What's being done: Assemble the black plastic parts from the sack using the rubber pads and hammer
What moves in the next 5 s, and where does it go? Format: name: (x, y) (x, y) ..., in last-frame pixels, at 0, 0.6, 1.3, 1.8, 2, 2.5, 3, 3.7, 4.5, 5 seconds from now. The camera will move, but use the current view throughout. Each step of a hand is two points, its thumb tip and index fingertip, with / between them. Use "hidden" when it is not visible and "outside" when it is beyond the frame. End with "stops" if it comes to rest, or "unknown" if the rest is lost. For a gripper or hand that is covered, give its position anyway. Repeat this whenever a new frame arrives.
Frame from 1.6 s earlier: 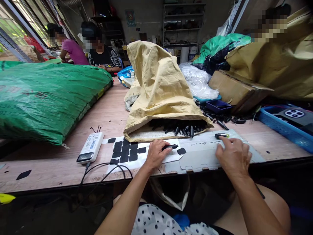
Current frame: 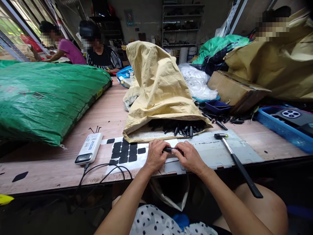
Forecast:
left hand: (168, 151)/(170, 149) (172, 150)/(172, 150) (167, 150)/(170, 149) (170, 151)/(171, 149) (172, 152)/(172, 149) (172, 152)/(173, 149) (171, 152)/(172, 149) (171, 153)/(174, 150) (185, 197)/(183, 195) (157, 129)/(155, 126)
right hand: (173, 151)/(176, 154) (174, 152)/(176, 152) (171, 151)/(175, 154) (172, 154)/(175, 152) (172, 153)/(175, 153) (175, 152)/(176, 152) (173, 155)/(175, 152) (175, 152)/(178, 156) (187, 142)/(182, 143) (187, 141)/(182, 144)

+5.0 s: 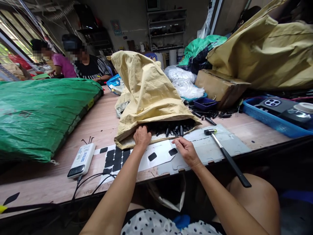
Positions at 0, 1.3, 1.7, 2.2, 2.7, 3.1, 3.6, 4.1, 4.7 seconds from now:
small hammer with black handle: (223, 151) (180, 159) (186, 162) (227, 156) (225, 152) stops
left hand: (148, 132)/(147, 130) (165, 156)/(165, 151) (165, 156)/(165, 151) (165, 156)/(165, 152) (164, 153)/(165, 152) (162, 152)/(164, 154) (161, 151)/(164, 149) (161, 151)/(163, 151) (160, 149)/(162, 154)
right hand: (175, 141)/(172, 144) (181, 157)/(170, 147) (183, 157)/(172, 148) (218, 145)/(212, 137) (171, 153)/(170, 147) (165, 153)/(168, 157) (165, 154)/(164, 150) (164, 153)/(165, 153) (163, 155)/(166, 153)

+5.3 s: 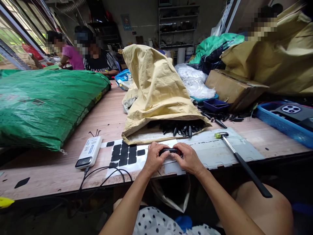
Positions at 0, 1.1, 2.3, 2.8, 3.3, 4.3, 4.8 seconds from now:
small hammer with black handle: (238, 157) (238, 157) (238, 157) (237, 156) (215, 155) (215, 163) (240, 160)
left hand: (169, 152)/(170, 149) (169, 193)/(169, 187) (170, 147)/(168, 143) (169, 153)/(170, 142) (170, 152)/(169, 149) stops
right hand: (172, 153)/(173, 151) (182, 144)/(178, 145) (181, 144)/(179, 147) (225, 142)/(231, 143) (203, 147)/(205, 141) (202, 149)/(197, 138) (221, 143)/(220, 136)

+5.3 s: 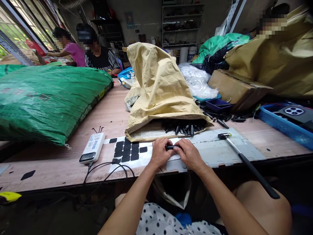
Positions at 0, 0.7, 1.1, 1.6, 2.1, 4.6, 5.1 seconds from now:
left hand: (176, 149)/(173, 146) (170, 148)/(174, 146) (169, 151)/(175, 149) (174, 148)/(176, 145) (174, 147)/(176, 145) (170, 117)/(164, 115) unknown
right hand: (176, 147)/(175, 147) (173, 150)/(177, 150) (175, 150)/(179, 154) (174, 149)/(176, 149) (181, 145)/(180, 151) (182, 142)/(184, 148) (181, 142)/(183, 148)

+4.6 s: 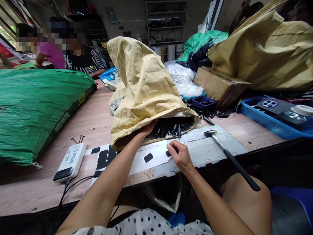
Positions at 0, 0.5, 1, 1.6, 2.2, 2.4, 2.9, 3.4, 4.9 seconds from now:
small hammer with black handle: (227, 153) (227, 153) (227, 153) (227, 153) (221, 151) (185, 166) (175, 168) (203, 161) (226, 153)
right hand: (168, 146)/(170, 152) (167, 146)/(170, 152) (167, 146)/(170, 152) (191, 141)/(191, 144) (213, 144)/(211, 142) (180, 157)/(175, 148) (170, 160)/(163, 151) (192, 150)/(189, 140) (164, 158)/(166, 156)

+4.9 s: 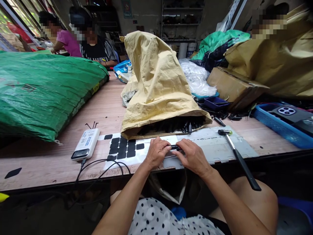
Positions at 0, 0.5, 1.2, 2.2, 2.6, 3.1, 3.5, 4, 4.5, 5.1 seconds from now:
small hammer with black handle: (236, 153) (236, 153) (236, 153) (236, 153) (236, 153) (236, 153) (236, 153) (236, 153) (236, 153) (195, 160)
black plastic pen-shaped part: (173, 148) (173, 146) (173, 147) (172, 147) (178, 185) hidden hidden hidden hidden hidden
left hand: (170, 146)/(172, 149) (171, 146)/(173, 146) (169, 145)/(170, 149) (172, 147)/(172, 149) (177, 187)/(177, 185) (175, 167)/(174, 172) (142, 130)/(140, 130) (151, 132)/(147, 131) (172, 149)/(171, 146) (174, 153)/(172, 150)
right hand: (175, 151)/(177, 149) (177, 147)/(179, 150) (174, 150)/(178, 151) (189, 137)/(185, 141) (187, 139)/(185, 144) (186, 141)/(185, 145) (186, 140)/(186, 145) (209, 138)/(207, 137) (229, 147)/(231, 147) (192, 159)/(183, 146)

